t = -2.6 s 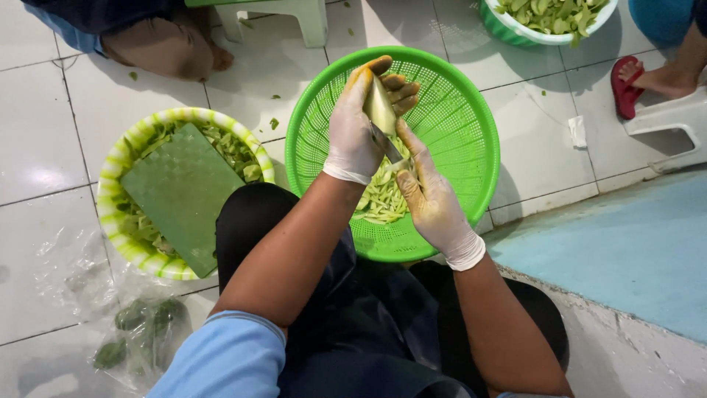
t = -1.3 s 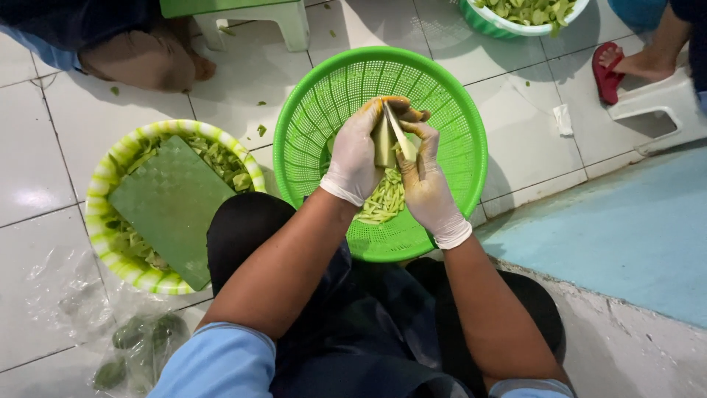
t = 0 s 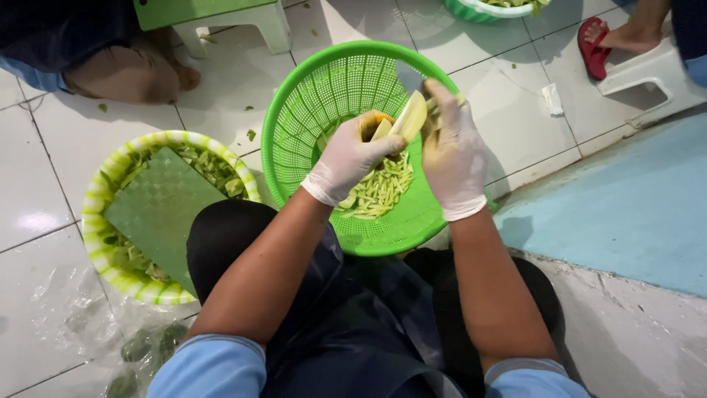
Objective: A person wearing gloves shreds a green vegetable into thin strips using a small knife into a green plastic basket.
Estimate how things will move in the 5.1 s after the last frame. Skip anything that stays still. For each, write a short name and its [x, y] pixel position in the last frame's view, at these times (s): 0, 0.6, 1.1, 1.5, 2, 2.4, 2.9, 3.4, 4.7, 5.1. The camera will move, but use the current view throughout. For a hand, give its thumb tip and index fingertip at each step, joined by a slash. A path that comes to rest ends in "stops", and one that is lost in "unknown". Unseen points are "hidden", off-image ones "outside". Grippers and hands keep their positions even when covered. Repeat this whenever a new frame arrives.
small green-handled knife: [425, 119] [418, 170] [412, 165] [412, 165] [408, 160] [404, 155] [424, 148] [399, 171] [396, 160] [408, 154]
peeled pale green vegetable piece: [400, 124] [382, 113] [380, 107] [378, 103] [374, 98] [381, 105] [397, 137] [359, 102] [361, 103] [375, 114]
left hand: [410, 141]/[399, 132] [397, 130]/[386, 113] [395, 125]/[384, 111] [391, 119]/[380, 103] [391, 114]/[383, 99] [400, 124]/[389, 111] [411, 161]/[402, 150] [375, 113]/[363, 98] [372, 119]/[369, 100] [393, 133]/[393, 111]
right hand: [432, 117]/[429, 84] [413, 126]/[403, 109] [411, 125]/[397, 107] [409, 128]/[393, 108] [403, 133]/[394, 104] [405, 132]/[399, 108] [433, 115]/[422, 106] [391, 137]/[384, 106] [384, 144]/[380, 103] [401, 132]/[400, 91]

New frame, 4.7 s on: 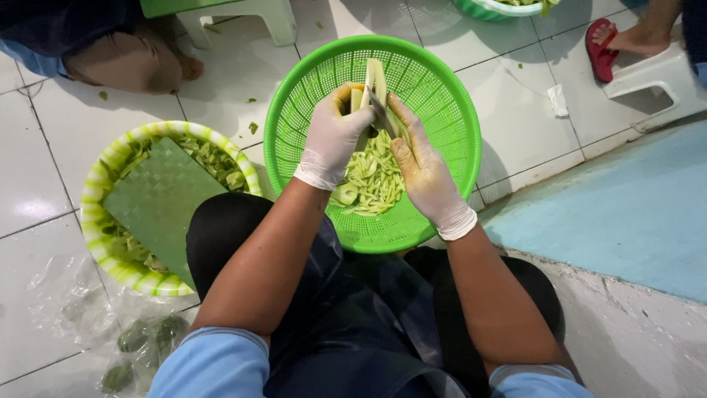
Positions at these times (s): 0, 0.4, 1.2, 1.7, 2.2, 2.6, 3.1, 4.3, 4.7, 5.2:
small green-handled knife: [404, 157] [416, 151] [417, 158] [429, 155] [423, 168] [412, 157] [420, 155] [411, 167] [393, 175] [391, 164]
peeled pale green vegetable piece: [369, 97] [383, 109] [388, 112] [388, 113] [390, 115] [371, 118] [378, 121] [383, 94] [365, 101] [372, 113]
left hand: [380, 115]/[378, 95] [401, 129]/[401, 107] [405, 136]/[409, 108] [400, 136]/[398, 117] [386, 112]/[385, 112] [401, 118]/[391, 112] [404, 136]/[400, 126] [369, 61]/[387, 57] [355, 67]/[376, 64] [372, 75]/[384, 78]
right hand: [392, 139]/[389, 97] [410, 128]/[410, 86] [418, 122]/[412, 92] [428, 115]/[421, 93] [413, 127]/[407, 105] [399, 132]/[400, 105] [405, 125]/[410, 112] [400, 155]/[403, 107] [379, 168]/[380, 119] [378, 158]/[383, 113]

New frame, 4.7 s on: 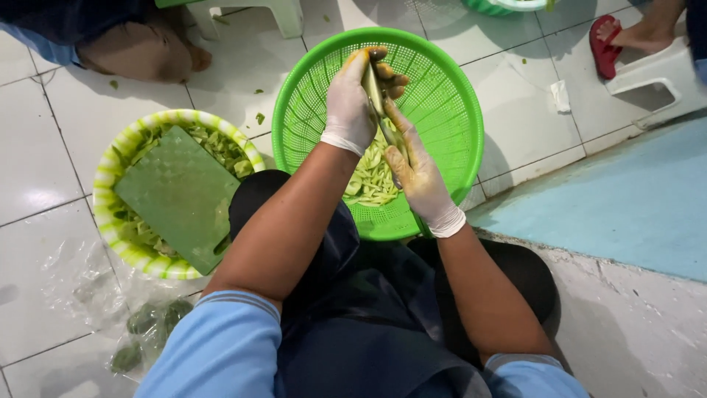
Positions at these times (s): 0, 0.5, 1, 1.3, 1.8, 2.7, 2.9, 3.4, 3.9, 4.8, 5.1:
small green-handled knife: [399, 157] [397, 147] [402, 151] [414, 150] [429, 143] [438, 132] [440, 131] [427, 151] [436, 141] [440, 139] [447, 136]
peeled pale green vegetable piece: [373, 88] [380, 99] [390, 113] [400, 104] [411, 96] [412, 101] [411, 101] [405, 89] [415, 113] [413, 114] [409, 115]
left hand: [364, 55]/[384, 52] [380, 62]/[392, 65] [390, 76]/[409, 78] [398, 82]/[417, 67] [410, 108]/[416, 60] [404, 102]/[418, 86] [428, 116]/[417, 99] [417, 93]/[407, 83] [432, 121]/[426, 106] [433, 120]/[424, 110] [431, 122]/[418, 116]
right hand: [386, 149]/[388, 104] [385, 140]/[391, 98] [396, 126]/[398, 95] [415, 119]/[414, 92] [421, 119]/[427, 78] [434, 118]/[446, 87] [428, 117]/[441, 86] [431, 116]/[427, 98] [449, 108]/[437, 101] [449, 108]/[440, 101] [457, 101]/[444, 96]

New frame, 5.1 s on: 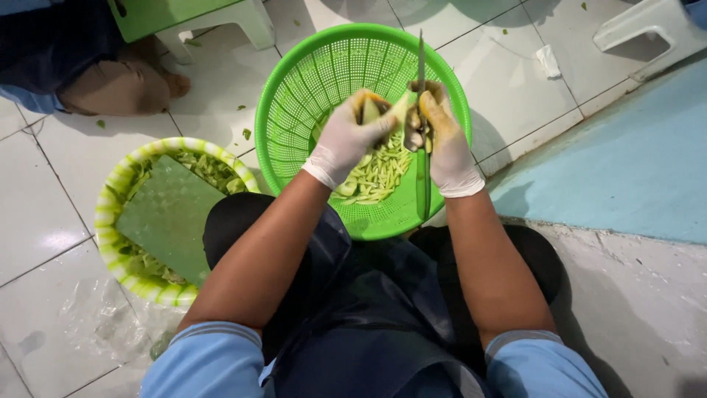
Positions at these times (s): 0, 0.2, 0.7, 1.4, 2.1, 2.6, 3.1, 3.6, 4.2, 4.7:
small green-handled knife: [422, 128] [401, 150] [411, 144] [410, 144] [404, 145] [404, 144] [405, 143] [403, 137] [402, 136] [407, 142]
peeled pale green vegetable piece: [380, 113] [361, 91] [382, 98] [361, 88] [368, 87] [364, 84] [369, 90] stops
left hand: [403, 116]/[391, 112] [381, 82]/[369, 81] [401, 94]/[391, 91] [372, 87]/[374, 82] [393, 87]/[383, 72] [385, 90]/[378, 71] [389, 93]/[385, 76] [390, 94]/[382, 75] [388, 93]/[384, 82] [362, 72]/[379, 68]
right hand: [425, 92]/[412, 88] [399, 112]/[387, 95] [409, 108]/[404, 93] [408, 108]/[395, 81] [401, 110]/[392, 81] [401, 111]/[394, 76] [401, 108]/[392, 86] [402, 108]/[395, 92] [400, 106]/[392, 92] [404, 109]/[395, 78]

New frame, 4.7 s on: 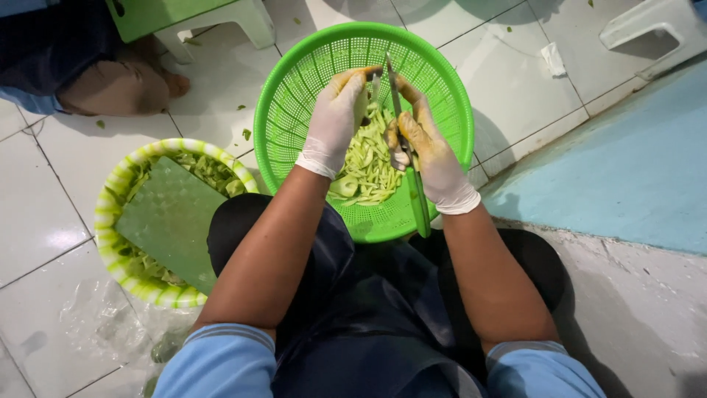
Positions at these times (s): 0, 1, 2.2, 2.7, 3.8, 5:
small green-handled knife: [407, 148] [378, 160] [372, 157] [382, 160] [430, 132] [424, 130]
peeled pale green vegetable piece: [366, 97] [345, 89] [353, 115] [362, 115] [390, 105] [390, 111]
left hand: [360, 76]/[378, 71] [331, 51]/[346, 47] [344, 75]/[362, 77] [343, 73]/[382, 75] [401, 126]/[395, 112] [397, 119]/[396, 121]
right hand: [403, 115]/[394, 82] [367, 142]/[361, 98] [359, 138]/[354, 100] [370, 121]/[364, 92] [434, 93]/[402, 81] [428, 97]/[416, 89]

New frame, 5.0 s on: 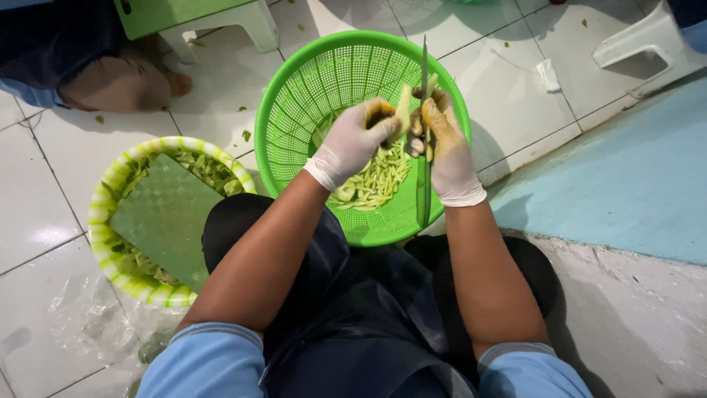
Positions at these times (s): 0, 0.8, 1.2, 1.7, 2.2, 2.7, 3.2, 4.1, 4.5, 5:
small green-handled knife: [425, 135] [413, 148] [421, 141] [401, 152] [402, 146] [423, 136] [401, 146] [399, 181] [387, 175] [375, 163]
peeled pale green vegetable piece: [393, 115] [392, 109] [386, 100] [372, 91] [377, 100] [385, 114] [372, 106] [348, 107] [352, 83] [338, 96]
left hand: [400, 123]/[399, 124] [403, 112]/[399, 111] [398, 105]/[394, 99] [382, 88]/[383, 90] [392, 105]/[389, 101] [399, 131]/[406, 102] [385, 113]/[389, 85] [343, 81]/[352, 57] [332, 66]/[349, 52] [326, 60]/[339, 52]
right hand: [431, 102]/[419, 95] [416, 113]/[409, 104] [422, 106]/[413, 95] [387, 129]/[390, 95] [388, 130]/[398, 110] [423, 104]/[420, 93] [393, 119]/[394, 83] [375, 140]/[369, 106] [373, 141]/[359, 117] [363, 151]/[357, 111]

